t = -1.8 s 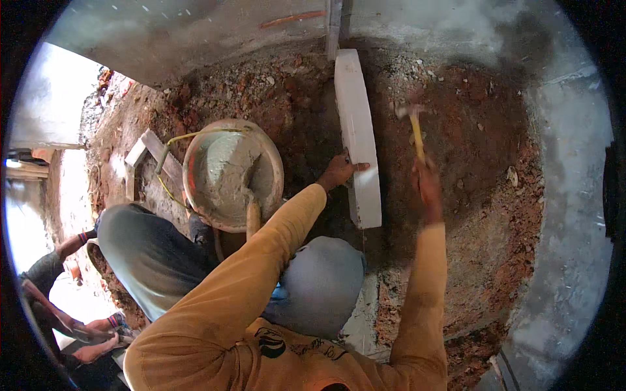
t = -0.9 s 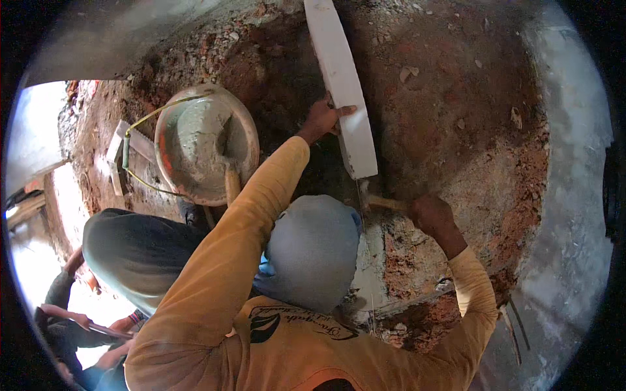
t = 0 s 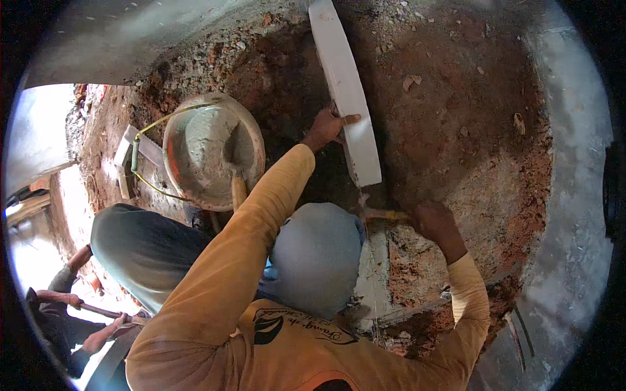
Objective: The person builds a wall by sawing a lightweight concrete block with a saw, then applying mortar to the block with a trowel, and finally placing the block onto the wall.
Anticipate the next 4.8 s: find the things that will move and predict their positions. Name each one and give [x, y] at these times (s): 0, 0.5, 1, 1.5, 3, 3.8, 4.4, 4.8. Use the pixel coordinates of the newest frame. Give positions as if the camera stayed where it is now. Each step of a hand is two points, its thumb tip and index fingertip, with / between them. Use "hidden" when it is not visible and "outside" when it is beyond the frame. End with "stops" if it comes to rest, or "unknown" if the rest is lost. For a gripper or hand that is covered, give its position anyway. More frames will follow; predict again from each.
claw hammer with yellow handle: [387, 214] [408, 216] [384, 88] [354, 62] [432, 120] stops
left hand: [358, 119]/[348, 109] [360, 118]/[349, 108] [362, 119]/[348, 107] [360, 118]/[350, 102] [285, 125]/[271, 130] [172, 242]/[171, 238] [164, 248]/[168, 241] [198, 352]/[188, 336]
right hand: [414, 219]/[418, 216] [427, 237]/[434, 246] [391, 125]/[398, 125] [365, 95]/[377, 96] [318, 127]/[325, 117] [221, 212]/[228, 190] [258, 214]/[264, 199] [269, 327]/[270, 293]

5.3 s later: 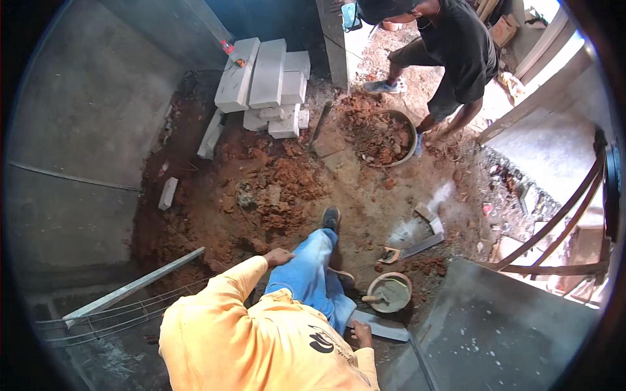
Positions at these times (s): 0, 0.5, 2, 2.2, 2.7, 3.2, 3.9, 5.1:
shovel with dark handle: [321, 125] [321, 125] [321, 125] [321, 125] [321, 125] [321, 125] [321, 125] [314, 113]
left hand: [295, 255]/[292, 257] [289, 212]/[287, 218] [283, 214]/[284, 218] [279, 219]/[279, 223] [283, 211]/[284, 216] [280, 199]/[281, 203] [291, 171]/[284, 168] [329, 124]/[328, 117]
right hand: [353, 319]/[354, 324] [384, 291]/[384, 293] [401, 253]/[399, 259] [397, 252]/[394, 260] [398, 261]/[395, 265] [386, 283]/[386, 287] [392, 280]/[389, 283] [431, 271]/[428, 277]

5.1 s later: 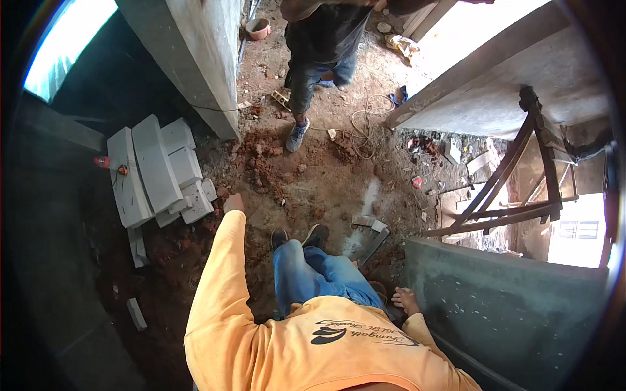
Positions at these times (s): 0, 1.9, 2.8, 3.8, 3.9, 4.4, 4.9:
shovel with dark handle: [221, 198] [407, 194] [419, 177] stops
cream power strip with white cord: [282, 100] [282, 100] [273, 113] [198, 128] [186, 130] [162, 118] [162, 105]
thin black cable with plug: [220, 109] [220, 109] [230, 118] [136, 111] [134, 113] [124, 95] [104, 77]
left hand: [242, 204]/[237, 197] [244, 137]/[230, 122] [228, 127]/[226, 130] [107, 104]/[107, 113] [105, 104]/[105, 112] [100, 79]/[103, 78] [89, 74]/[90, 79]
right hand: [396, 288]/[395, 290] [427, 224]/[431, 223] [321, 297]/[319, 298] [323, 234]/[323, 238] [324, 227]/[323, 232] [313, 204]/[315, 209] [232, 155]/[239, 147]

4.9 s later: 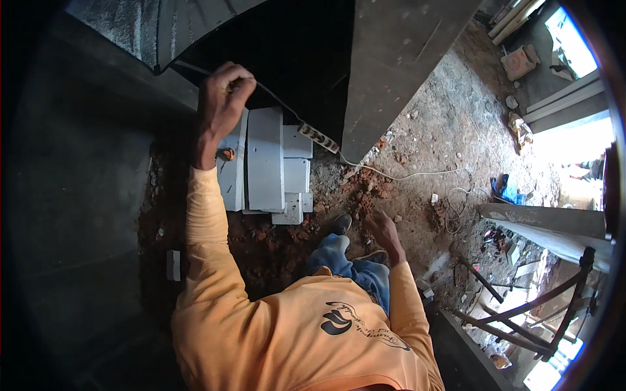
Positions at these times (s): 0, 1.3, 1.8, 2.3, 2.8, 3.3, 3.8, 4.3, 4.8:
cream power strip with white cord: [319, 138] [315, 183] [328, 183] [321, 186] [327, 203] [307, 176] [304, 125] hidden hidden
thin black cable with plug: [275, 98] [319, 142] [339, 124] [307, 165] [322, 188] [288, 154] hidden hidden hidden
left hand: [249, 80]/[247, 85] [299, 181]/[315, 170] [286, 176]/[312, 166] [280, 182]/[308, 165] [289, 192]/[313, 180] [277, 158]/[291, 163] [299, 80]/[296, 82] [338, 167]/[333, 166] [284, 270]/[281, 272]
right hand: [367, 221]/[374, 211] [327, 153]/[317, 179] [329, 158]/[330, 152] [329, 191]/[333, 186] [333, 195]/[335, 194] [302, 166]/[302, 169] [354, 196]/[361, 190] [396, 306]/[393, 310] [403, 277]/[401, 281]

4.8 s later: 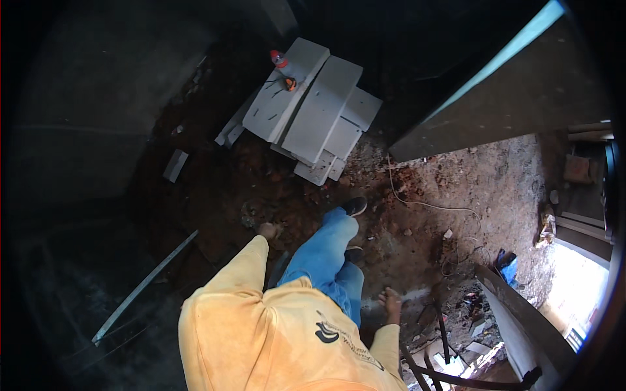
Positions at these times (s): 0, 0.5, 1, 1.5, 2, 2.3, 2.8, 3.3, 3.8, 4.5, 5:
white lightweight concrete block: [322, 109] [323, 111] [336, 119] [361, 156] [354, 305] [324, 343] [282, 328] [342, 308] [361, 313] [381, 313] [362, 335]
left hand: [283, 223]/[278, 223] [296, 154]/[298, 160] [318, 166]/[330, 170] [340, 212]/[350, 218] [372, 256]/[353, 248] [399, 276]/[388, 258] [339, 296]/[337, 288] [375, 326]/[376, 314] [345, 326]/[360, 331] [358, 330]/[375, 326] [356, 340]/[372, 343]
right hand: [388, 289]/[383, 292] [366, 314]/[363, 316] [361, 170]/[359, 177] [330, 172]/[353, 161] [330, 287]/[350, 295] [303, 330]/[319, 340] [265, 343]/[278, 351] [309, 310]/[317, 319] [308, 326]/[307, 331] [316, 339]/[316, 341] [309, 341]/[307, 339]

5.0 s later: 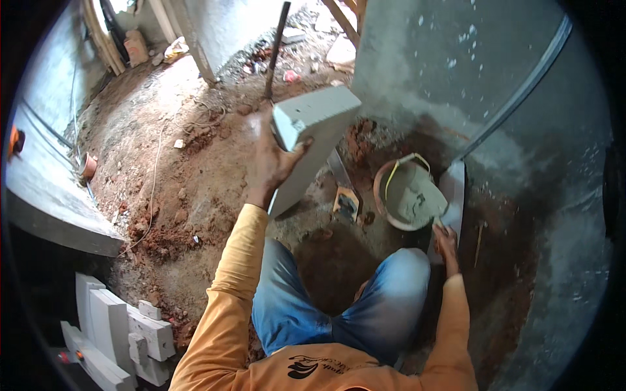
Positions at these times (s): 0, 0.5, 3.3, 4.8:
white lightweight concrete block: [311, 142] [314, 144] [205, 191] [200, 188]
trowel with wooden handle: [435, 212] [356, 110] [349, 196] [294, 194]
left hand: [311, 142]/[280, 106] [321, 138]/[297, 108] [140, 216]/[135, 205] [161, 202]/[133, 217]
right hand: [437, 223]/[437, 229] [350, 140]/[363, 135] [355, 219]/[355, 218] [305, 193]/[304, 206]

